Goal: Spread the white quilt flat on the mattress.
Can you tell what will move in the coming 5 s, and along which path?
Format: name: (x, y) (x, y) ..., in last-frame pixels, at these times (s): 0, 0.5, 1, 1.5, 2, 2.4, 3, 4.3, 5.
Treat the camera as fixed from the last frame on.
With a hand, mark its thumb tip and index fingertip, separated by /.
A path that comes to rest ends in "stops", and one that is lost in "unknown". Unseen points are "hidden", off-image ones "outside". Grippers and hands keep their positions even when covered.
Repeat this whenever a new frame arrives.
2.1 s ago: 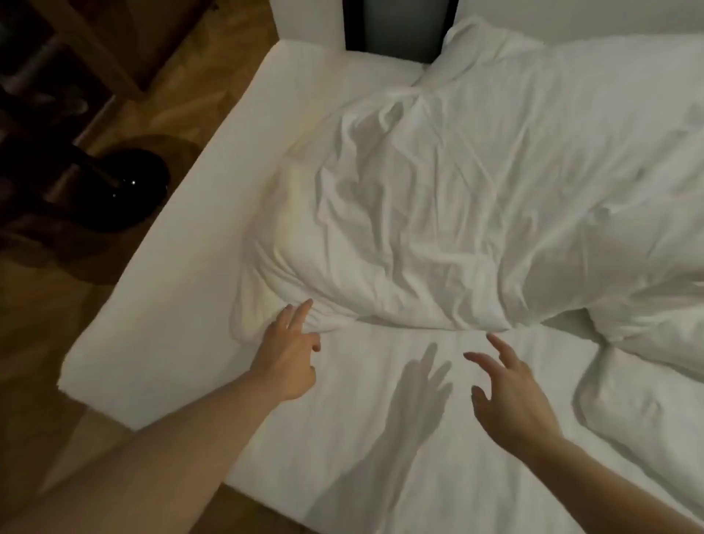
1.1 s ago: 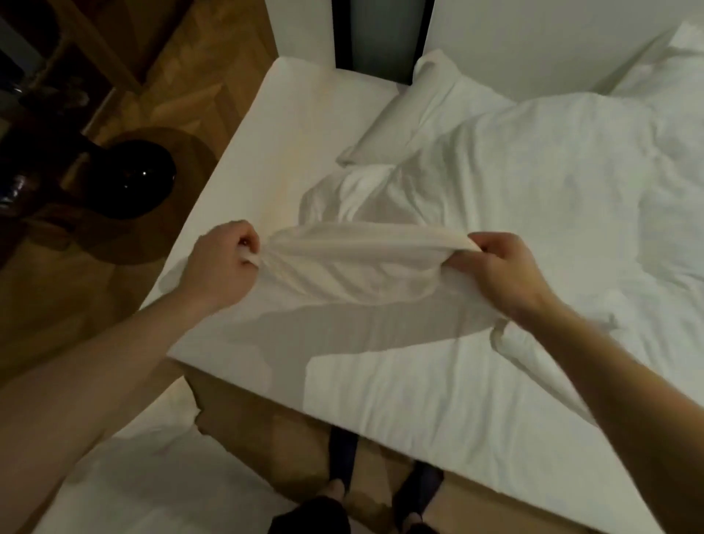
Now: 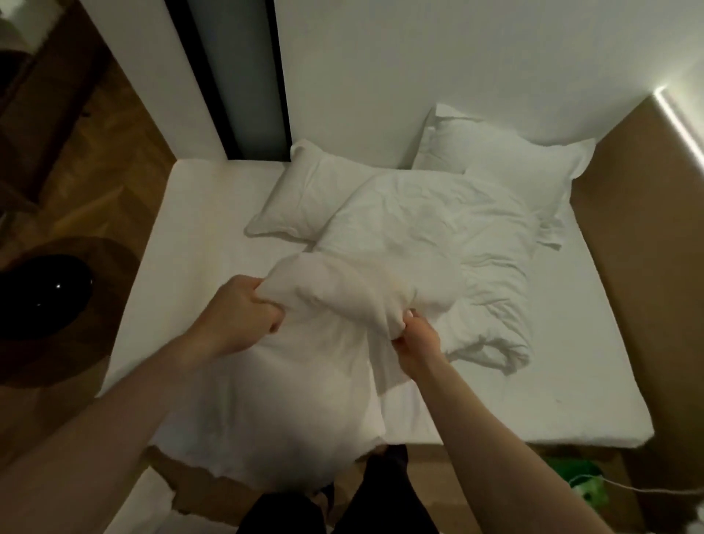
white quilt: (385, 286) (373, 269) (400, 274) (394, 302) (393, 306) (397, 291) (392, 310) (338, 259) (384, 302)
left hand: (276, 320)/(268, 320) (225, 229)/(221, 219) (354, 359)/(322, 328) (304, 268)/(295, 290) (284, 347)/(278, 336) (320, 347)/(323, 345) (305, 309)/(291, 316) (121, 230)/(121, 216) (314, 358)/(325, 341)
right hand: (397, 310)/(394, 305) (428, 232)/(427, 227) (392, 294)/(389, 291) (341, 411)/(373, 336) (371, 334)/(372, 350) (325, 279)/(321, 298) (361, 363)/(409, 327) (392, 251)/(391, 254) (398, 383)/(408, 381)

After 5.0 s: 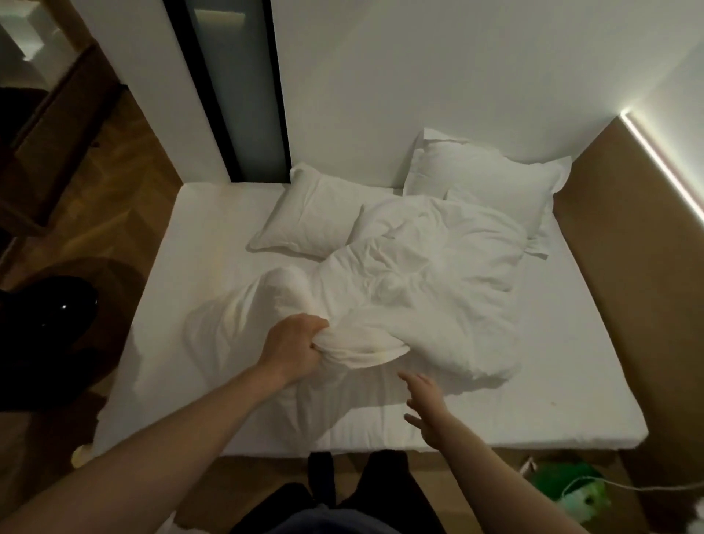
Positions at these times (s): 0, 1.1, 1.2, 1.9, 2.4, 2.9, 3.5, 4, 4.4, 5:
white quilt: (380, 303) (399, 287) (402, 288) (418, 277) (421, 298) (488, 318) (603, 312) (539, 306) (558, 315) (563, 303)
left hand: (318, 347)/(328, 334) (363, 322)/(372, 308) (367, 319)/(375, 313) (328, 259)/(345, 258) (463, 318)/(452, 320) (591, 322)/(587, 319) (672, 373)/(637, 313) (660, 319)/(676, 326) (637, 297)/(632, 300) (544, 319)/(555, 314)
right hand: (394, 374)/(404, 374) (402, 332)/(401, 321) (421, 343)/(416, 339) (548, 200)/(568, 180) (510, 314)/(506, 309) (514, 380)/(513, 375) outside (611, 399)/(584, 429) (661, 370)/(649, 360) outside

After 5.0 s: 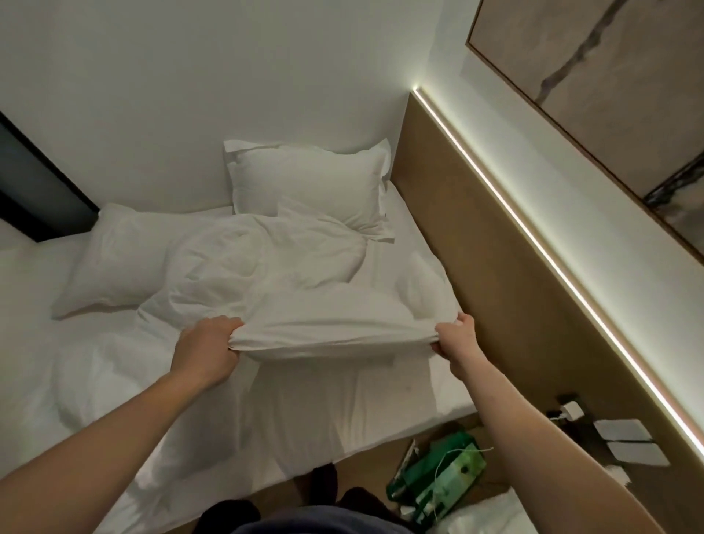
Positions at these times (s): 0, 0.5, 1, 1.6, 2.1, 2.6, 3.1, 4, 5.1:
white quilt: (253, 325) (247, 326) (272, 294) (262, 327) (277, 351) (277, 351) (277, 351) (203, 371) (145, 379)
left hand: (228, 351)/(244, 340) (230, 349)/(247, 338) (213, 231)/(230, 217) (317, 373)/(321, 346) (130, 482)/(128, 468) (23, 518)/(17, 510) (71, 494)/(66, 517) outside (22, 453)/(32, 468)
right hand: (440, 331)/(446, 317) (401, 390)/(404, 394) (429, 239)/(435, 229) (428, 406)/(448, 402) (270, 404)/(280, 376) (132, 453)/(150, 415) (116, 467)/(145, 421) (93, 464)/(103, 441) (107, 457)/(146, 448)

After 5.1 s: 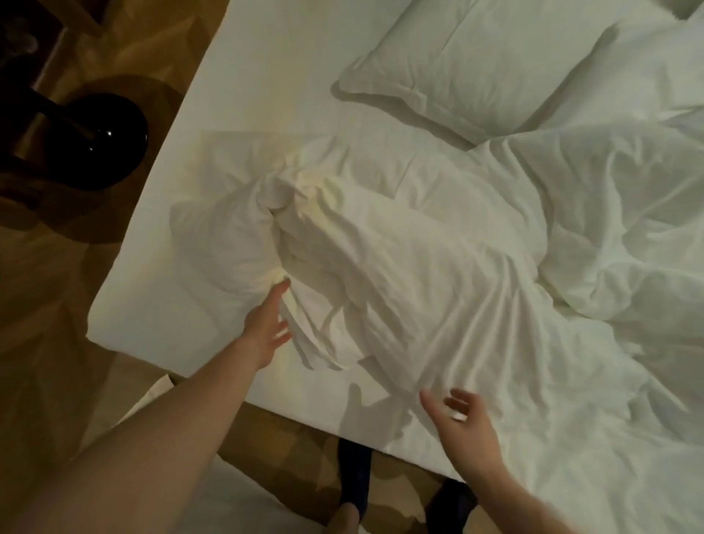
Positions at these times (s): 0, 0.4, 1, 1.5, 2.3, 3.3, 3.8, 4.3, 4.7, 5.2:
white quilt: (506, 286) (504, 282) (532, 329) (489, 286) (438, 294) (456, 322) (519, 290) (556, 132) (534, 211) (534, 211)
left hand: (296, 281)/(286, 297) (230, 232)/(192, 227) (172, 393)/(161, 357) (225, 249)/(218, 215) (307, 207)/(313, 184) (361, 239)/(335, 229) (310, 157)/(294, 151) outside (299, 241)/(284, 207) (221, 364)/(173, 322)
right hand: (422, 384)/(449, 386) (463, 326)/(473, 317) (468, 525)/(468, 512) (384, 301)/(411, 253) (334, 387)/(342, 368) (410, 265)/(457, 219) (536, 282)/(545, 280) outside (459, 327)/(485, 286) (313, 447)/(355, 395)

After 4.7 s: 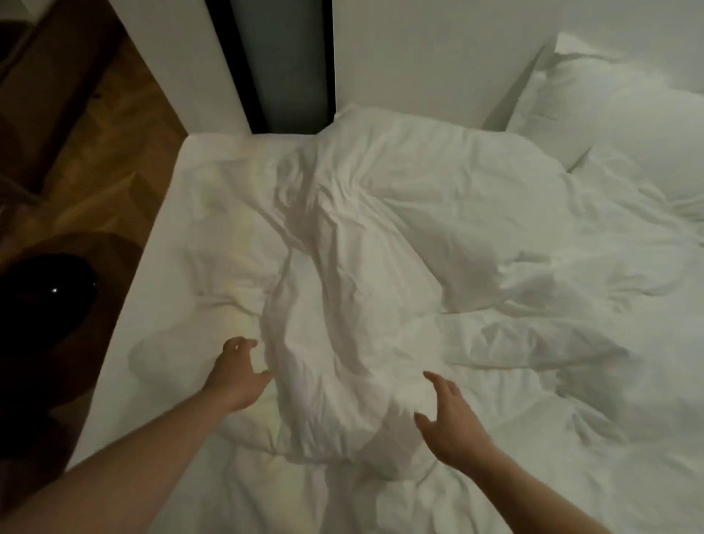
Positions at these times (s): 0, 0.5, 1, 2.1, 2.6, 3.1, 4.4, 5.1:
white quilt: (440, 308) (440, 308) (332, 389) (349, 338) (396, 318) (396, 318) (396, 318) (656, 393)
left hand: (272, 374)/(253, 346) (214, 516)/(155, 485) outside (147, 275)/(102, 264) (258, 472)/(259, 439) (428, 480)/(421, 448) outside outside
right hand: (416, 413)/(426, 371) outside/(352, 502) outside (291, 292)/(293, 283) (346, 447)/(364, 406) (530, 531)/(544, 490) outside outside

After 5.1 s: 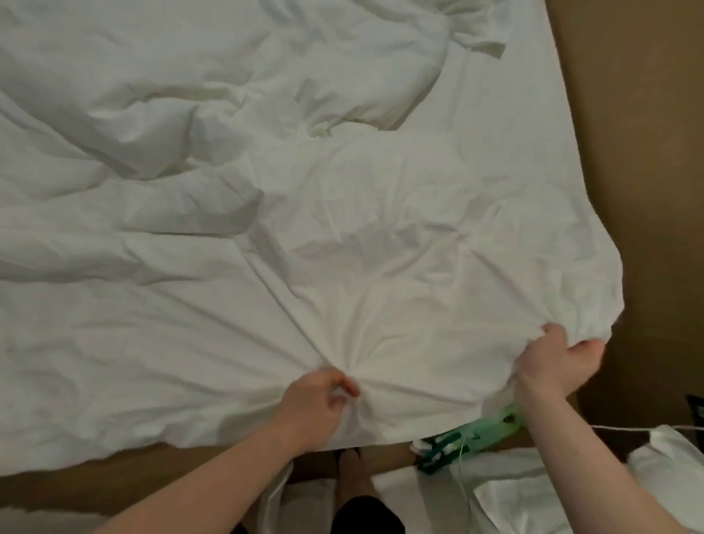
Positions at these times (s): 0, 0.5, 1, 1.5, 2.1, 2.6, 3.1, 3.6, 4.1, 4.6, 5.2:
white quilt: (253, 231) (263, 202) (263, 202) (307, 184) (278, 155) (198, 186) (158, 175) (156, 200) outside (314, 23) (411, 69)
left hand: (340, 399)/(355, 395) (358, 320)/(370, 308) (402, 206)/(384, 167) (417, 263)/(403, 258) (355, 145)/(341, 148) (261, 250)/(242, 241) (297, 151)/(296, 149) (208, 192)/(225, 188) unknown
right hand: (556, 328)/(573, 318) (503, 357)/(537, 347) (494, 222)/(531, 188) (478, 301)/(485, 297) (391, 229)/(390, 221) (365, 112)/(368, 105) (415, 118)/(417, 89) (369, 162)/(377, 160) unknown

